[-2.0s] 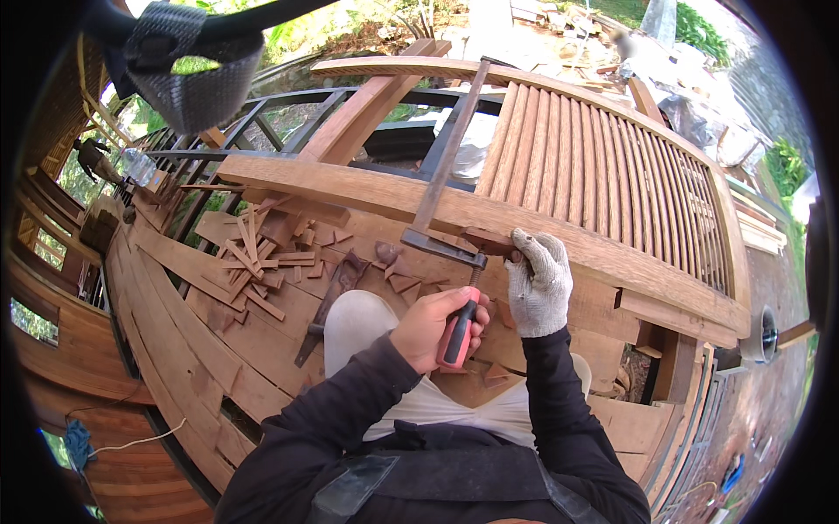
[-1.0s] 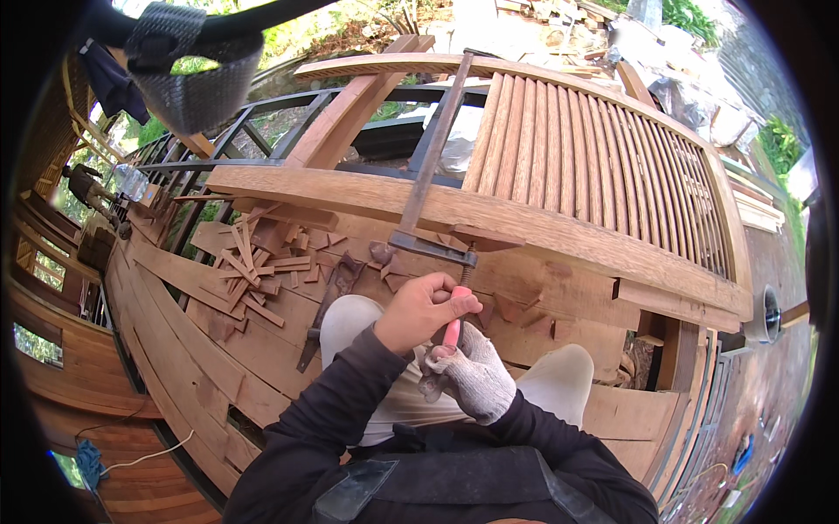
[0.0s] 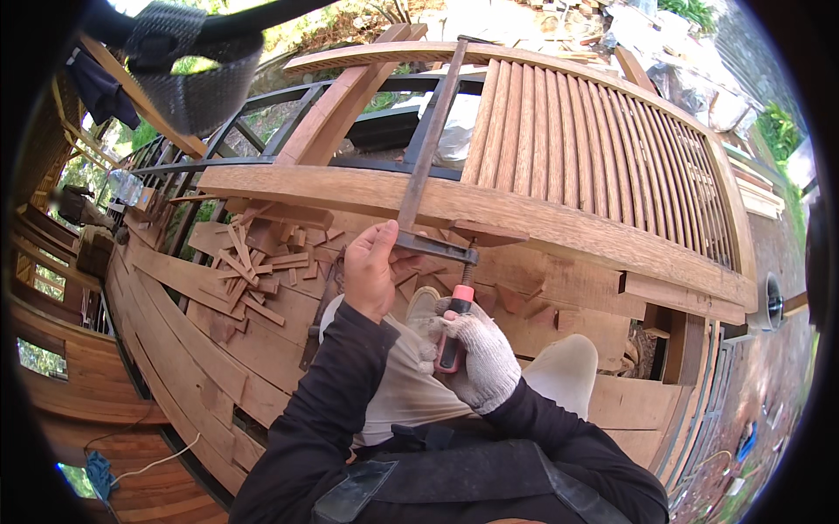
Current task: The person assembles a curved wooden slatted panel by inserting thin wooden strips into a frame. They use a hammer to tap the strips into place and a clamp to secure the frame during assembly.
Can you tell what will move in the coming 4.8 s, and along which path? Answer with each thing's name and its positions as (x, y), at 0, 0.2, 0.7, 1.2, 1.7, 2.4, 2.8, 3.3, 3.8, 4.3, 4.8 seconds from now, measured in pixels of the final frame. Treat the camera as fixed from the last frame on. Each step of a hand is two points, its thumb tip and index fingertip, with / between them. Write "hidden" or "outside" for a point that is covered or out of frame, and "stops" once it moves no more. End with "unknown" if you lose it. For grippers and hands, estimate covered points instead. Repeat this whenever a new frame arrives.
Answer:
long steel bar clamp with red-black handle: (418, 182) (419, 181) (423, 180) (420, 180) (417, 178) (426, 174) (423, 179) (423, 179) (416, 172) (418, 204) (422, 213)
left hand: (385, 222)/(403, 228) (387, 220)/(406, 228) (387, 221)/(407, 225) (388, 221)/(406, 226) (385, 221)/(402, 228) (392, 218)/(411, 224) (387, 221)/(407, 227) (388, 223)/(408, 228) (388, 215)/(415, 228) (406, 259)/(419, 270) (410, 271)/(420, 284)
right hand: (444, 316)/(440, 307) (449, 315)/(444, 311) (462, 303)/(445, 298) (458, 301)/(444, 303) (446, 308)/(441, 297) (469, 302)/(453, 297) (460, 304)/(446, 300) (461, 297)/(447, 294) (444, 312)/(432, 308) (433, 331)/(436, 336) (435, 342)/(450, 352)

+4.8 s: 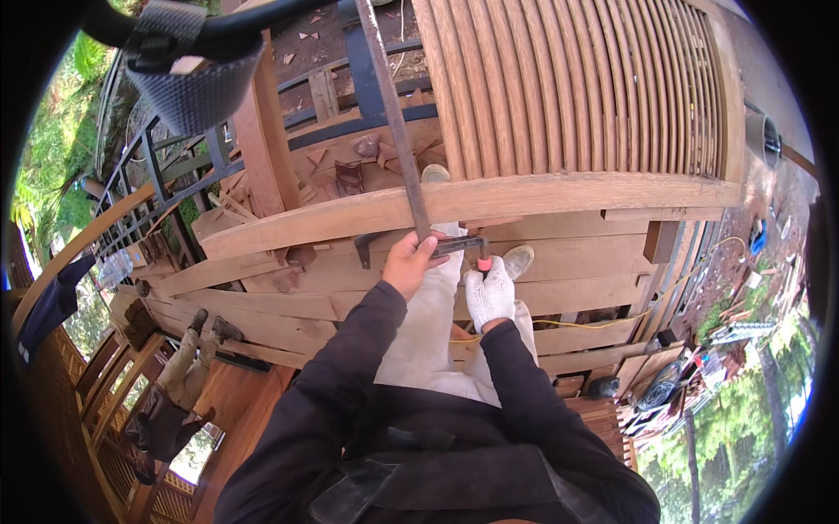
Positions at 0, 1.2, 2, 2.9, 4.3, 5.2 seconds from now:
long steel bar clamp with red-black handle: (408, 164) (404, 148) (404, 156) (400, 156) (405, 165) (424, 156)
left hand: (432, 238)/(442, 236) (434, 240)/(444, 239) (422, 235)/(432, 237) (422, 238)/(433, 241) (410, 197)/(416, 196) (428, 186)/(432, 187)
right hand: (471, 270)/(482, 266) (465, 270)/(472, 267) (465, 260)/(479, 265) (474, 259)/(472, 255) (474, 251)/(476, 236) (477, 273)/(497, 255)

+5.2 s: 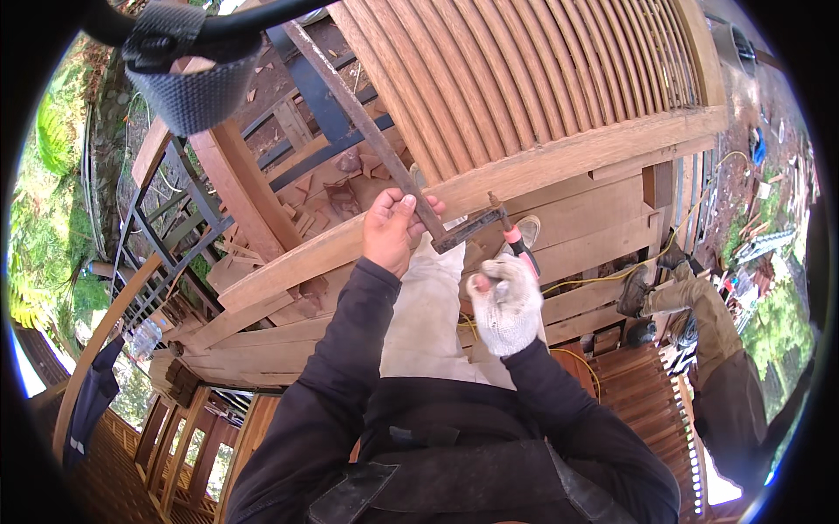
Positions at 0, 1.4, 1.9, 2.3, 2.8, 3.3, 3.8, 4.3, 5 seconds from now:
long steel bar clamp with red-black handle: (396, 168) (391, 161) (377, 164) (376, 168) (379, 169) (376, 171) (376, 171) (383, 179) (393, 188)
left hand: (409, 196)/(412, 195) (415, 201)/(417, 200) (405, 201)/(400, 216) (397, 193)/(372, 183) (399, 180)/(358, 161) (394, 178)/(355, 160) (392, 176)/(351, 159) (396, 168)/(353, 152) (396, 166)/(353, 150)
right hand: (475, 268)/(491, 246) (495, 246)/(509, 224) (478, 252)/(487, 243) (477, 259)/(480, 248) (478, 272)/(485, 248) (486, 273)/(486, 251) (488, 269)/(495, 244) (495, 272)/(484, 247) (488, 275)/(485, 256)

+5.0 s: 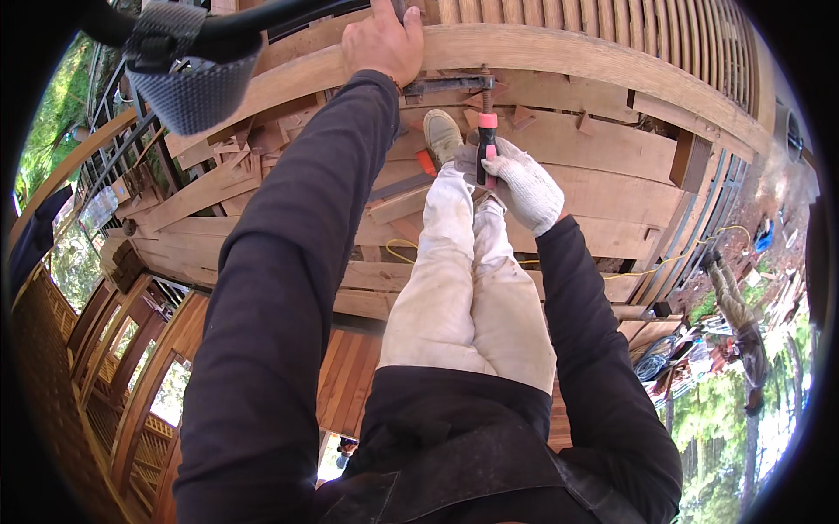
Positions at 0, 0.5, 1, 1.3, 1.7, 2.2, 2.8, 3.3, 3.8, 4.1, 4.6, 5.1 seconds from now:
long steel bar clamp with red-black handle: (400, 26) (386, 17) (372, 1) outside outside outside outside outside outside outside outside outside
left hand: (411, 13)/outside (405, 14)/outside (368, 9)/outside (364, 5)/outside (364, 6)/outside (367, 5)/outside (368, 2)/outside (369, 3)/outside (382, 8)/outside (400, 15)/outside (410, 17)/outside (401, 17)/outside
right hand: (476, 165)/(477, 152) (473, 175)/(487, 152) (455, 164)/(469, 148) (446, 156)/(461, 146) (453, 162)/(470, 150) (459, 161)/(460, 147) (457, 160)/(466, 145) (456, 161)/(467, 139) (459, 164)/(468, 147) (467, 170)/(484, 148) (473, 164)/(497, 150) (471, 165)/(484, 153)

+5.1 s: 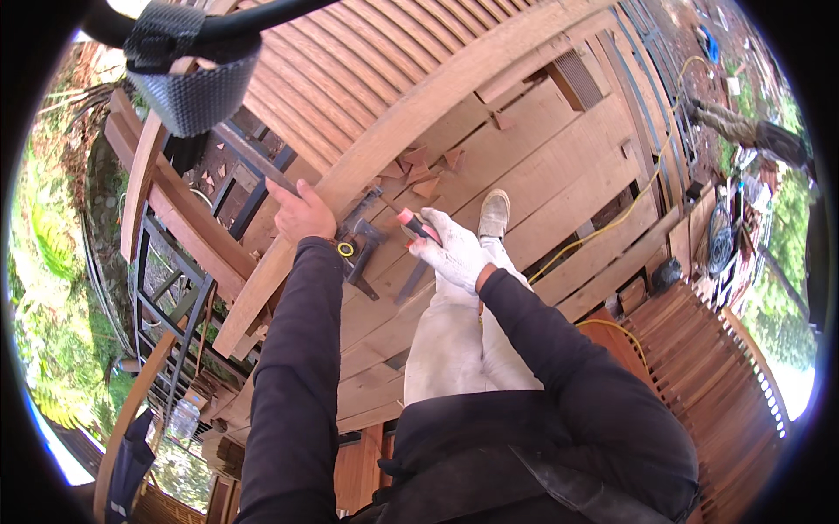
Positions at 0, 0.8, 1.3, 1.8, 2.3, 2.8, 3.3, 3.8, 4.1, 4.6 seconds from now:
long steel bar clamp with red-black handle: (278, 179) (271, 180) (271, 182) (276, 196) (279, 205) (270, 206) (283, 181) (231, 161) (234, 148) (256, 158)
small dark wooden offcut: hidden hidden hidden hidden hidden hidden (478, 124) (499, 127) (516, 130) (555, 138)
left hand: (301, 182)/(264, 182) (286, 183)/(253, 185) (296, 184)/(262, 183) (297, 196)/(265, 192) (293, 200)/(263, 193) (283, 198)/(258, 191) (271, 167)/(243, 164) (241, 157)/(225, 146) (255, 147)/(231, 139) (280, 160)/(250, 164)
right hand: (419, 247)/(424, 228) (408, 254)/(417, 232) (510, 261)/(516, 247) (601, 280)/(600, 273) (585, 196)/(587, 188) (471, 168)/(456, 166) (475, 127)/(471, 122) (535, 199)/(536, 195) (538, 196)/(540, 192) (561, 147)/(567, 135)

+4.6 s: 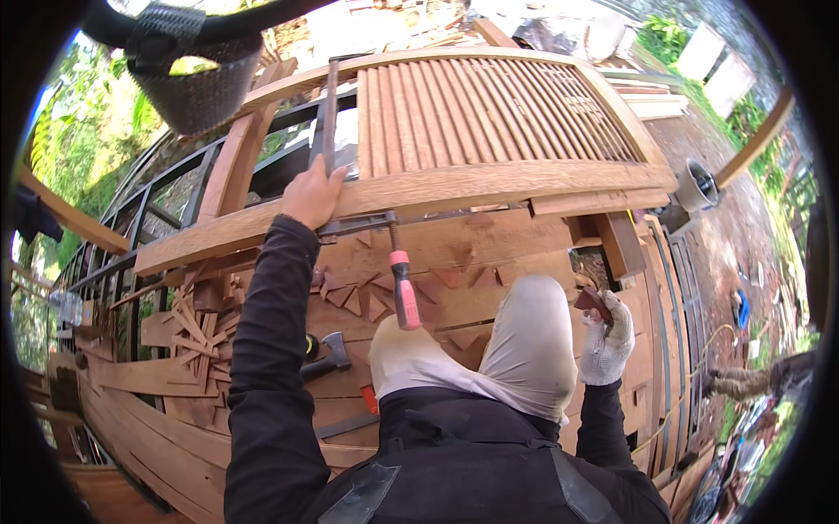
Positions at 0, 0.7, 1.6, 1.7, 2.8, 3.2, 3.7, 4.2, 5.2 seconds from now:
long steel bar clamp with red-black handle: (329, 155) (328, 172) (330, 181) (333, 172) (326, 153) (320, 143) (314, 139) (294, 142) (356, 154)
small dark wooden offcut: (591, 303) (426, 284) hidden hidden hidden hidden hidden hidden hidden
left hand: (342, 169)/(320, 159) (333, 187)/(314, 171) (338, 179)/(320, 172) (342, 173)/(325, 171) (328, 161)/(319, 150) (326, 155)/(317, 146) (319, 148)/(312, 141) (298, 155)/(293, 147) (358, 162)/(352, 162)
right hand: (594, 315)/(605, 300) (394, 253)/(399, 269) (419, 287)/(418, 294) (422, 289)/(421, 294) (454, 347)/(456, 341) (471, 323)/(481, 313) (589, 447)/(615, 433) (573, 413)/(614, 381) (593, 384)/(631, 347)

